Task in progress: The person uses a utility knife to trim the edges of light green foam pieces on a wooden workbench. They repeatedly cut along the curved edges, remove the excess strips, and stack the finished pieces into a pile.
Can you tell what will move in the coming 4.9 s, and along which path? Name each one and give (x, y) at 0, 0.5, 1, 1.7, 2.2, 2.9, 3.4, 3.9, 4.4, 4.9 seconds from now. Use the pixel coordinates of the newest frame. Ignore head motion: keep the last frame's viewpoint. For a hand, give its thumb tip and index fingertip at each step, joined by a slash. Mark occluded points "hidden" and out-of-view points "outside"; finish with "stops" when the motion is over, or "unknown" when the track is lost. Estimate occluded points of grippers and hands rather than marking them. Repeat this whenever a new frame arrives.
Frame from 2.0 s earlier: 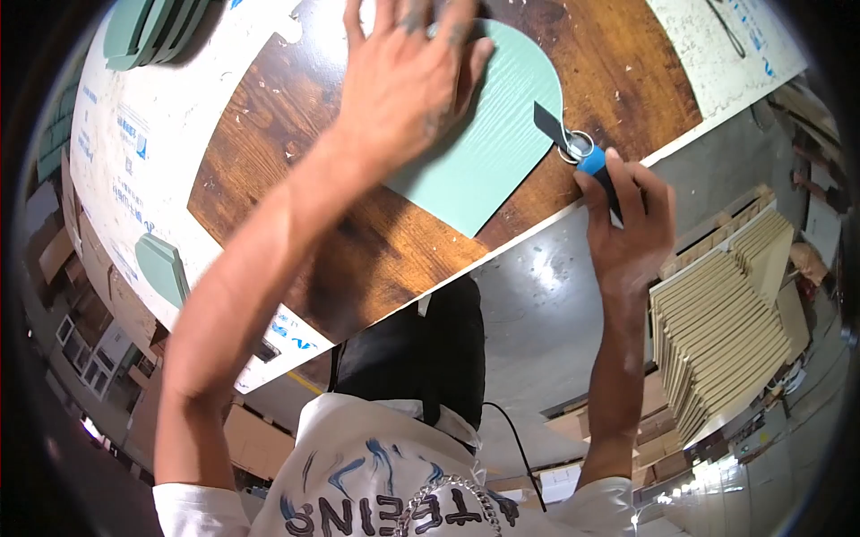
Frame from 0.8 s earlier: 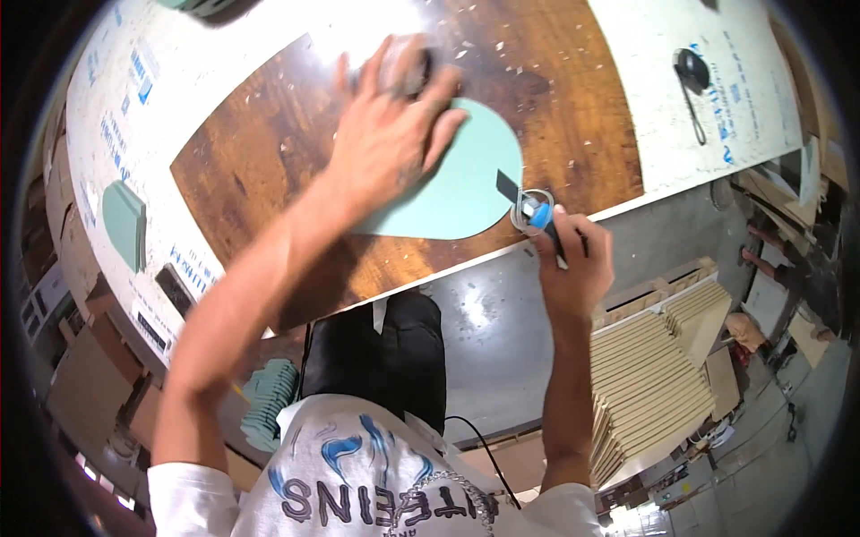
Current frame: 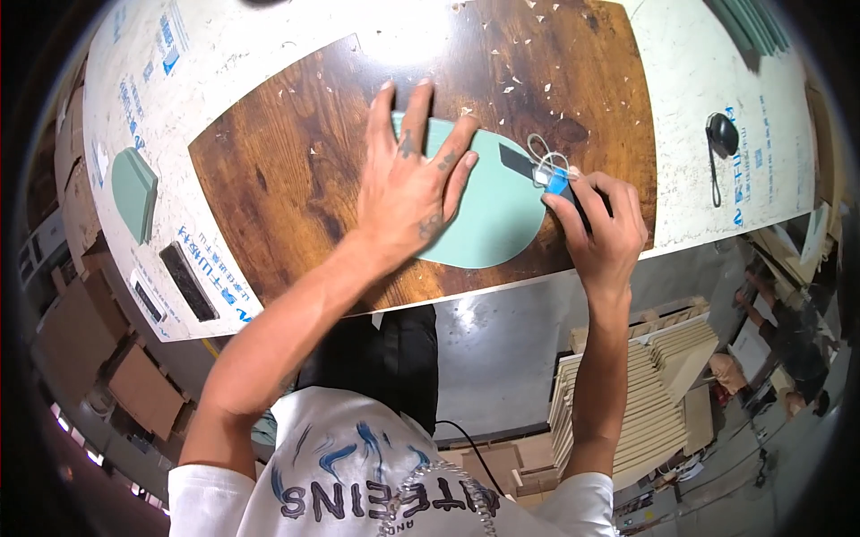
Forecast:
blue and black utility knife: (556, 180) (562, 236) (538, 133) (560, 260) (580, 362) (542, 244) (557, 242) (550, 103) (565, 218) (583, 154)
light green arch-shaped piece: (464, 192) (467, 172) (463, 176) (481, 205) (498, 287) (469, 132) (465, 135) (467, 133) (460, 156) (458, 155)
thin curled trimmed strip: (546, 158) (557, 221) (551, 123) outside stops
long thin trimmed strip: hidden hidden hidden hidden hidden hidden hidden (532, 66) (577, 200) (574, 107)
left hand: (466, 156)/(474, 121) (450, 136)/(424, 96) (450, 145)/(431, 102) (477, 202)/(467, 137) (429, 309)/(487, 279) (476, 84)/(432, 42) (453, 81)/(427, 59) (452, 90)/(444, 77) (464, 122)/(441, 77) (485, 113)/(483, 68)
right hand: (554, 195)/(575, 170) (555, 249)/(579, 233) (536, 154)/(555, 130) (552, 267)/(563, 256) (574, 369)/(571, 309) (530, 254)/(553, 234) (546, 252)/(567, 228) (546, 116)/(562, 93) (553, 232)/(574, 206) (579, 167)/(593, 143)

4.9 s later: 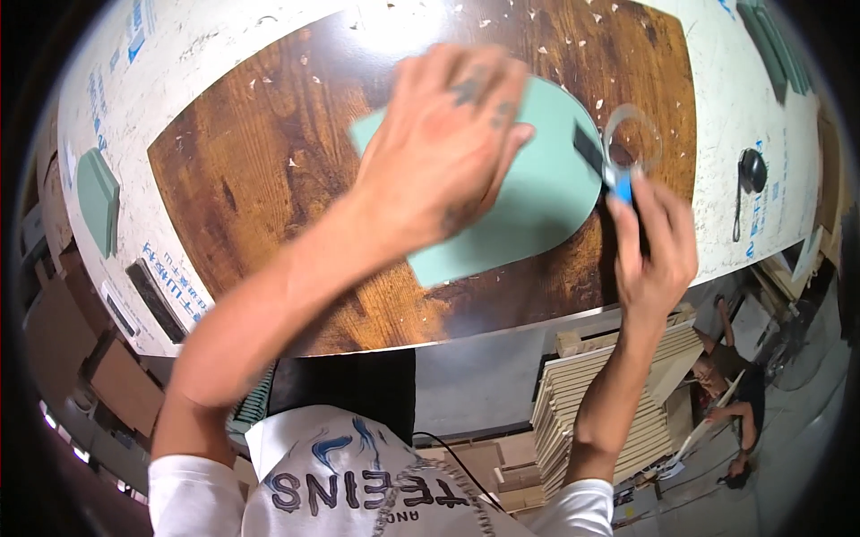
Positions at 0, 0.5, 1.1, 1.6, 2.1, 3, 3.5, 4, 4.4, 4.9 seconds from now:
blue and black utility knife: (621, 185) (603, 255) (599, 266) (579, 69) (619, 309) (490, 342) (574, 524) hidden hidden hidden
light green arch-shaped piece: (481, 177) (495, 164) (500, 161) (486, 151) (504, 167) (461, 328) outside hidden hidden hidden
long thin trimmed strip: (632, 137) (606, 227) (634, 275) (548, 99) (492, 6) (360, 21) stops
left hand: (519, 127)/(523, 71) (500, 109)/(510, 71) (519, 87)/(473, 28) (501, 91)/(491, 52) (509, 64)/outside (446, 277)/(413, 226) (211, 430)/(269, 429) unknown
right hand: (614, 198)/(635, 175) (591, 264)/(614, 250) (586, 272)/(614, 249) (577, 89)/(592, 63) (589, 300)/(598, 294) (498, 318)/(504, 305) (528, 528)/(535, 471) unknown

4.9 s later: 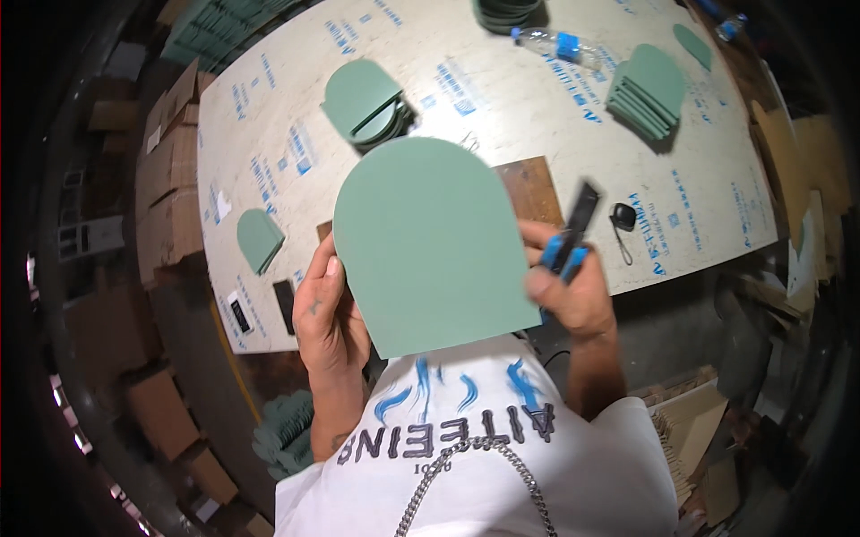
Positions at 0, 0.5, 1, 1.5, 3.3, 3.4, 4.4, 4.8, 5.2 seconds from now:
blue and black utility knife: (564, 255) (697, 133) (684, 150) (461, 109) (438, 369) (437, 369) (453, 358) (476, 364) (479, 375)
light green arch-shaped piece: (433, 251) (652, 81) (657, 79) (657, 79) hidden hidden hidden hidden hidden
light green arch-shaped piece: (360, 94) (360, 94) (372, 97) (376, 88) (429, 308) (429, 307) (431, 304) (426, 338) (430, 299)
left hand: (325, 266)/(346, 224) (360, 207)/(375, 203) (369, 119)/(347, 125) (395, 129)/(375, 113) (457, 307)/(460, 282) (457, 306)/(460, 281) (460, 300)/(461, 277) (433, 312)/(428, 298) (425, 310)/(441, 305)
right hand: (520, 278)/(503, 234) (690, 111)/(687, 114) (675, 139)/(680, 149) (441, 102)/(448, 103) (433, 366)/(438, 367) (432, 366)/(437, 369) (443, 347)/(450, 345) (464, 348)/(474, 342) (480, 365)/(480, 364)

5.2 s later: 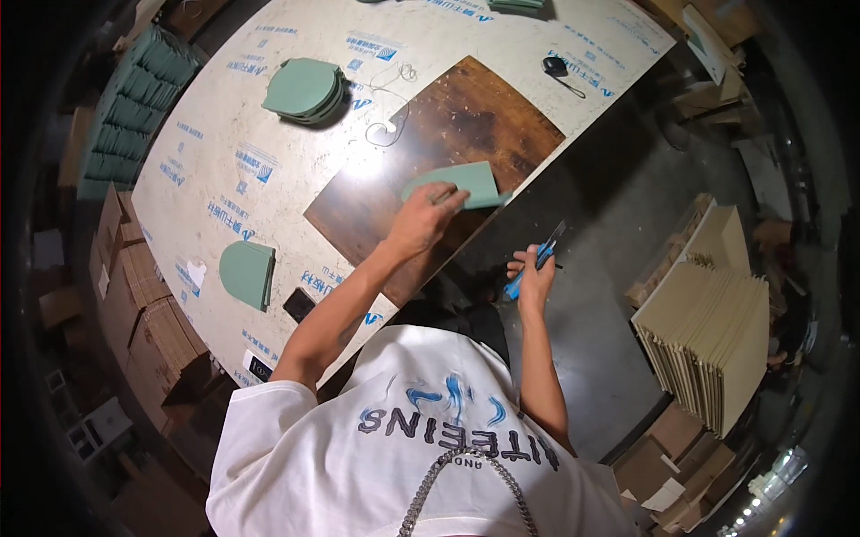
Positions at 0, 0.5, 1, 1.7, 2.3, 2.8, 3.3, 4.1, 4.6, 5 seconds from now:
blue and black utility knife: (536, 260) (501, 269) (490, 280) (501, 276) (528, 256) (513, 186) (517, 197) (514, 167) (507, 125) (520, 162)
light green arch-shaped piece: (453, 188) (447, 216) (449, 223) (449, 221) (456, 139) (459, 133) (469, 142) (474, 148) (473, 149) (461, 152)
long thin trimmed strip: hidden hidden hidden hidden hidden hidden hidden (519, 154) (509, 111) (519, 157)
left hand: (453, 214)/(464, 197) (462, 206)/(446, 180) (464, 209)/(447, 184) (444, 218)/(419, 193) (467, 136)/(440, 114) (484, 122)/(447, 93) (470, 119)/(445, 99) (463, 122)/(444, 107) (464, 125)/(447, 109) (460, 124)/(437, 110)
right hand: (531, 248)/(530, 252) (494, 262)/(497, 265) (483, 283)/(491, 286) (490, 270)/(495, 267) (534, 245)/(522, 247) (511, 201)/(521, 182) (513, 212)/(522, 189) (516, 178)/(518, 160) (509, 140)/(512, 127) (523, 176)/(524, 155)

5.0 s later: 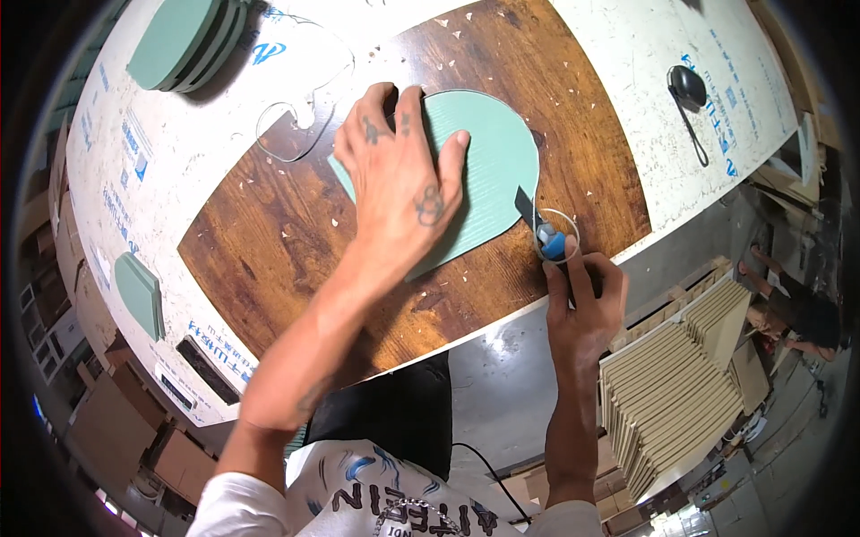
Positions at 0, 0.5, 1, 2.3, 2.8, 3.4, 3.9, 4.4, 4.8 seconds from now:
blue and black utility knife: (552, 244) (550, 150) (554, 242) (548, 175) (556, 92) (558, 259) (550, 343) (545, 348) (543, 360)
light green arch-shaped piece: (447, 177) (446, 182) (437, 177) (455, 170) (462, 167) (439, 155) (439, 155) (439, 155) (457, 177)
long thin trimmed strip: (296, 124) (296, 124) (296, 124) (296, 124) (296, 124) (296, 124) (323, 194) outside (309, 3)
long thin trimmed strip: (555, 232) (577, 140) (544, 244) (587, 225) (485, 107) (541, 178) (365, 101) outside outside
left hand: (459, 132)/(416, 85) (456, 136)/(418, 93) (446, 127)/(433, 89) (419, 133)/(391, 99) (423, 134)/(401, 85) (482, 279)/(486, 231) (289, 171)/(289, 162) (276, 2)/outside (468, 252)/(486, 138)
right hand: (546, 269)/(566, 238) (551, 179)/(564, 146) (551, 264)/(568, 234) (547, 199)/(555, 160) (555, 86)/(585, 96) (548, 274)/(570, 259) (556, 343)/(552, 328) (559, 347)/(535, 345) (524, 346)/(527, 328)

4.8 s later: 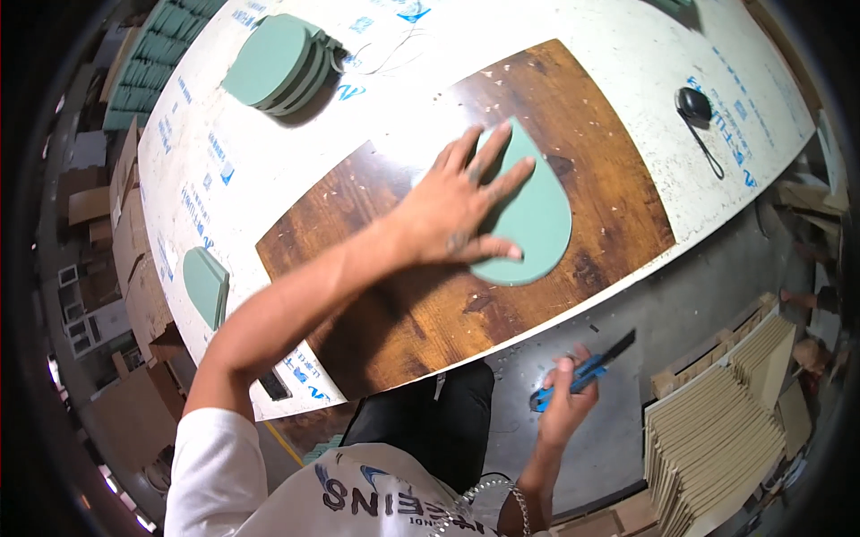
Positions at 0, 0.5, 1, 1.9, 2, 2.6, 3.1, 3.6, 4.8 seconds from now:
blue and black utility knife: (582, 375) (605, 407) (588, 331) (571, 336) (574, 336) (603, 227) (604, 352) (560, 324) (581, 260)
light green arch-shaped piece: (508, 204) (519, 326) (496, 190) (503, 223) (505, 224) (509, 232) (490, 225) (490, 225) (501, 231)
short thin trimmed strip: hidden hidden hidden hidden hidden (605, 185) (566, 155) stops
left hand: (515, 261)/(528, 166) (497, 377)/(544, 350) (489, 133)/(482, 105) (524, 171)/(509, 132) (520, 168)/(514, 132) (515, 169)/(524, 136) (528, 294)/(548, 246) (499, 170)/(471, 135) (489, 167)/(480, 145)
right hand: (565, 359)/(569, 345) (621, 394)/(585, 368) (589, 345)/(588, 317) (559, 357)/(590, 337) (562, 356)/(592, 333) (590, 262)/(621, 238) (600, 365)/(606, 350) (554, 352)/(581, 319) (577, 289)/(593, 257)

